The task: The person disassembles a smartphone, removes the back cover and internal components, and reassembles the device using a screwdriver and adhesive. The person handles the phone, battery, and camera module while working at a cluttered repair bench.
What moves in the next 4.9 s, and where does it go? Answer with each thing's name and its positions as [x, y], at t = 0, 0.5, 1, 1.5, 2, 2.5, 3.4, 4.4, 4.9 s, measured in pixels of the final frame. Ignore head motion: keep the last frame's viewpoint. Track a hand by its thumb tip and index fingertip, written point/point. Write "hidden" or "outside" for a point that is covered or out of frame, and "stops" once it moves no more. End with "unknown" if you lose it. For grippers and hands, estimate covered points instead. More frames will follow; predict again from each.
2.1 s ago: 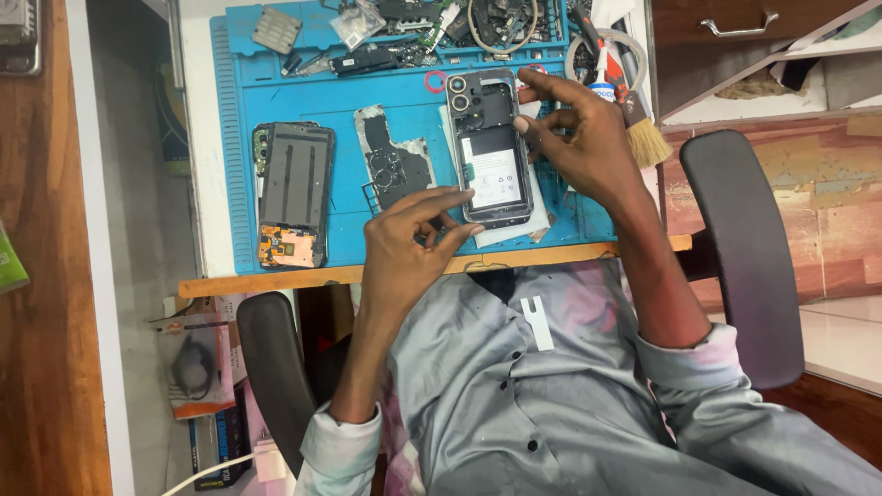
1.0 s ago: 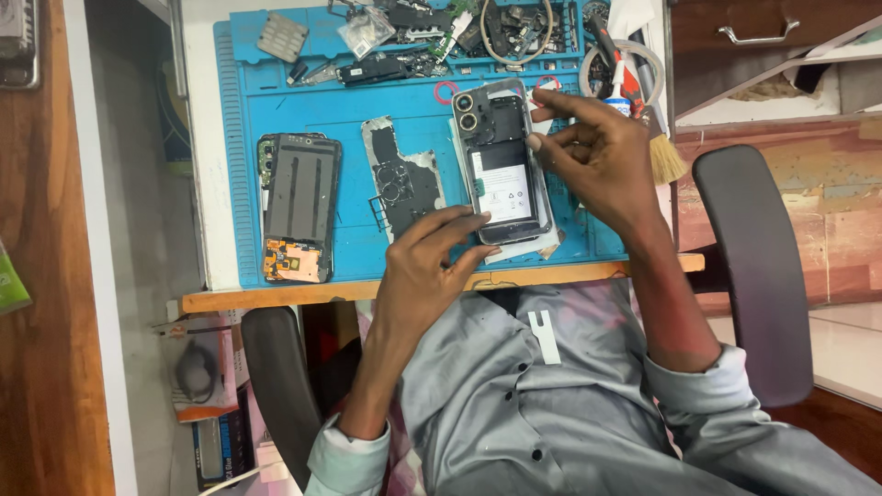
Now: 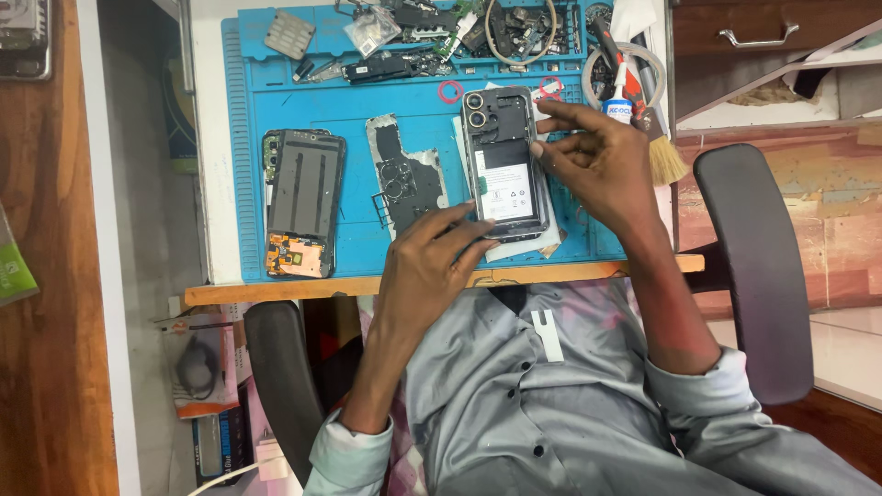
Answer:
phone frame with camera rings: [504, 163] [500, 165] [495, 139] [498, 167] [496, 172] [485, 149] [494, 163] stops
left hand: [490, 244]/[486, 221] [486, 248]/[481, 228] [477, 233]/[471, 205] [484, 253]/[480, 233] [485, 255]/[478, 232] [482, 244]/[447, 169] [486, 254]/[464, 189] [487, 245]/[459, 175] [509, 249]/[501, 205]
right hand: [538, 150]/[542, 104] [531, 153]/[541, 108] [538, 139]/[542, 95] [526, 148]/[535, 102] [521, 156]/[531, 111] [523, 155]/[531, 99] [528, 175]/[528, 115] [528, 169]/[530, 121] [531, 169]/[535, 118]

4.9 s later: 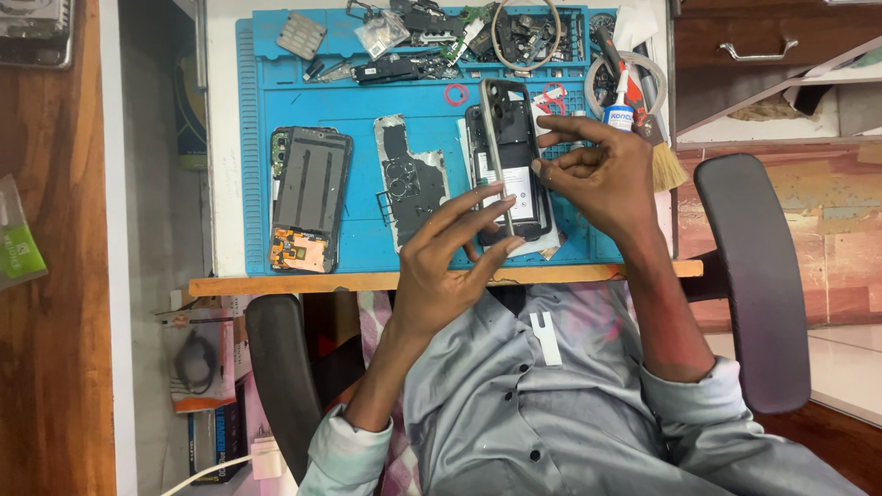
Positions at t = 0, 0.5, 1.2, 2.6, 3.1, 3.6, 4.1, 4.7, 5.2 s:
phone frame with camera rings: [504, 158] [331, 97] [295, 174] [302, 186] [316, 181] stops
silver precision screwdriver: hidden [564, 138] [566, 153] [440, 182] [508, 82] [513, 81] [509, 86] [473, 103] [476, 99]
left hand: [515, 245]/[509, 201] [359, 198]/[325, 164] [317, 208]/[312, 198] [356, 223]/[343, 198] [373, 215]/[361, 198] [444, 219]/[433, 200] [483, 181]/[451, 129] [506, 207]/[481, 151] [510, 205]/[479, 156]
right hand: [538, 169]/[543, 120] [477, 184]/[478, 135] [561, 178]/[588, 160] [443, 185]/[469, 115] [505, 86]/[544, 26] [501, 85]/[548, 23] [501, 86]/[542, 22] [479, 109]/[470, 52] [488, 103]/[473, 49]

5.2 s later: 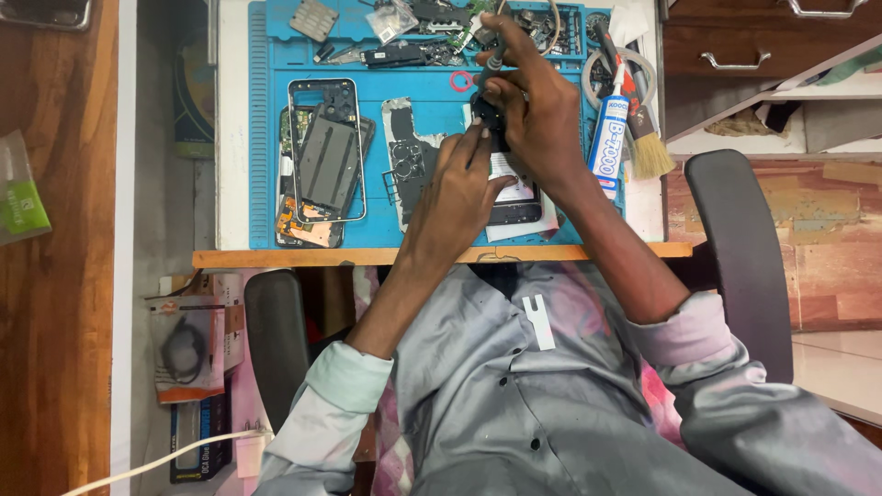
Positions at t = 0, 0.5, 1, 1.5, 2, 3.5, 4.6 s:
silver precision screwdriver: [492, 65] [498, 63] [500, 61] [478, 75] [475, 78] [439, 139] [511, 109]
left hand: [515, 181]/[486, 132] [514, 183]/[485, 133] [514, 185]/[484, 133] [516, 198]/[492, 152] [528, 217]/[506, 154] [513, 228]/[514, 205] [481, 155]/[476, 147]
right hand: [499, 77]/[490, 18] [502, 73]/[505, 7] [502, 74]/[510, 7] [504, 85]/[466, 34] [491, 90]/[462, 43] [436, 156]/[426, 89] [517, 113]/[527, 54]

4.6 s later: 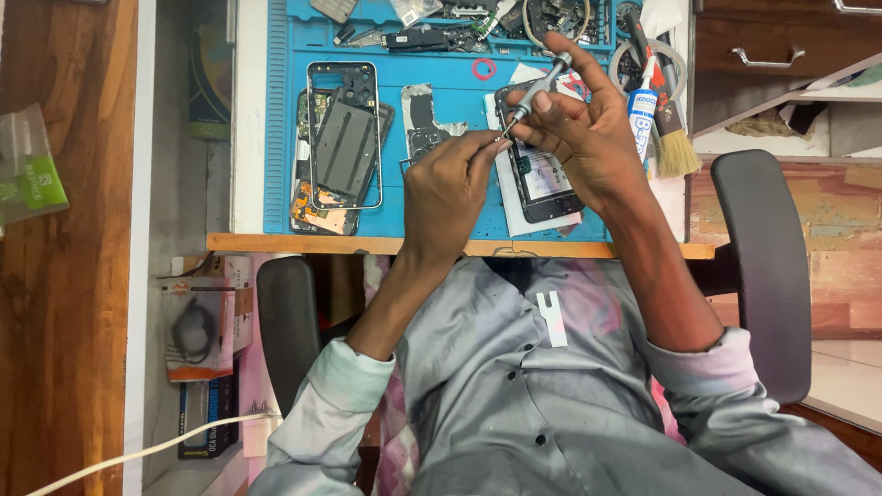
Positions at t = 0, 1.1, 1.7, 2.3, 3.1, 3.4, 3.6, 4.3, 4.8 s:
silver precision screwdriver: [533, 96] [596, 163] [595, 162] [589, 167] [581, 188] [577, 192] [578, 192] [590, 173] [581, 153]
left hand: [501, 143]/[496, 135] [520, 195]/[545, 188] [522, 196]/[543, 189] [532, 208]/[548, 201] [530, 206]/[541, 202] [522, 189]/[534, 181] [521, 185]/[529, 173] stops
right hand: [540, 100]/[552, 40] [589, 172]/[616, 113] [585, 172]/[618, 111] [577, 185]/[605, 125] [588, 202]/[581, 178] [592, 201]/[580, 178] [582, 204]/[576, 177] [585, 183]/[615, 121] [569, 162]/[626, 98]

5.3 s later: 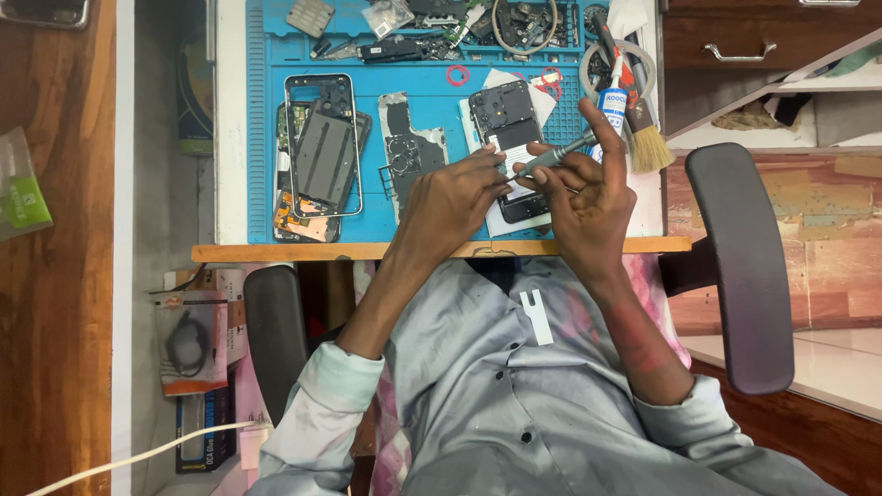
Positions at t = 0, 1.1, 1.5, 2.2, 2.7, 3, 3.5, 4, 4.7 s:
phone frame with camera rings: [324, 145] [324, 145] [324, 145] [324, 145] [324, 145] [324, 145] [322, 150] [321, 148] [303, 135]
silver precision screwdriver: [551, 157] [526, 49] [496, 63] [494, 61] [494, 56] [510, 42] [518, 105] [502, 134] [485, 150]
dark display panel with copper flex: [321, 171] [321, 171] [321, 171] [321, 171] [321, 171] [321, 171] [321, 171] [317, 180] [374, 162]
left hand: [504, 188]/[502, 179] [510, 196]/[508, 176] [512, 198]/[507, 175] [524, 236]/[507, 173] [524, 234]/[506, 174] [525, 230]/[507, 177] [386, 137]/[354, 114] [360, 149]/[326, 114] [261, 129]/[244, 45]
right hand: [538, 169]/[588, 104] [514, 66]/outside [522, 63]/[495, 11] [500, 67]/[485, 7] [489, 78]/[478, 9] [504, 57]/outside [509, 113]/[552, 47] [494, 142]/[530, 76] [481, 158]/[498, 96]

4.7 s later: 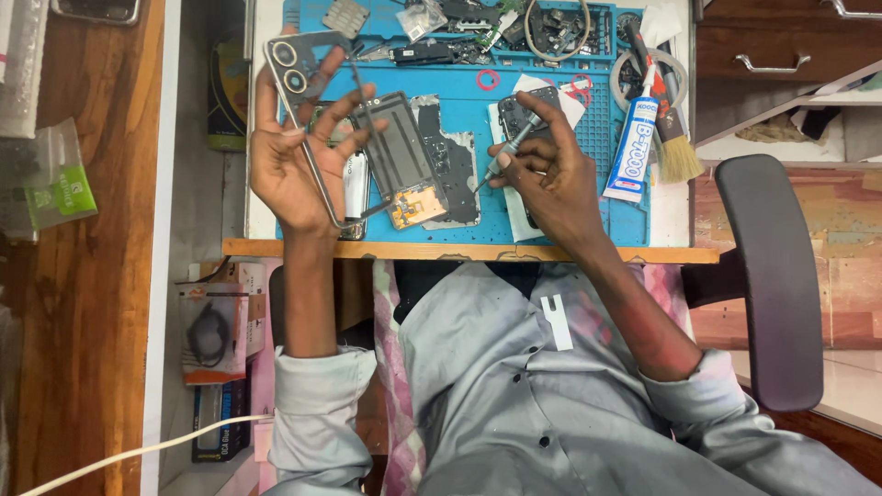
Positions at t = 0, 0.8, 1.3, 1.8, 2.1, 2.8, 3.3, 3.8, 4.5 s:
phone frame with camera rings: [331, 131] [375, 121] [362, 113] [310, 103] [287, 103] [430, 173] [453, 211] [468, 207] [515, 196]
silver precision screwdriver: [507, 152] [512, 158] [507, 160] [499, 155] [492, 159] [517, 141] [542, 145] [588, 134] [606, 172]
dark display panel with copper flex: [398, 160] [393, 161] [374, 173] [348, 163] [333, 158] [376, 155] stops
left hand: [293, 124]/[280, 42] [421, 163]/[345, 64] [390, 164]/[345, 41] [342, 139]/[304, 48] [324, 135]/[297, 48] [429, 168]/[387, 72] [480, 181]/[481, 169] [476, 167]/[480, 163] [508, 137]/[510, 153]
right hand: [503, 159]/[522, 99] [505, 163]/[524, 105] [500, 165]/[521, 106] [491, 167]/[509, 104] [485, 170]/[502, 106] [519, 145]/[546, 87] [549, 145]/[573, 92] [588, 136]/[618, 84] [597, 185]/[626, 123]

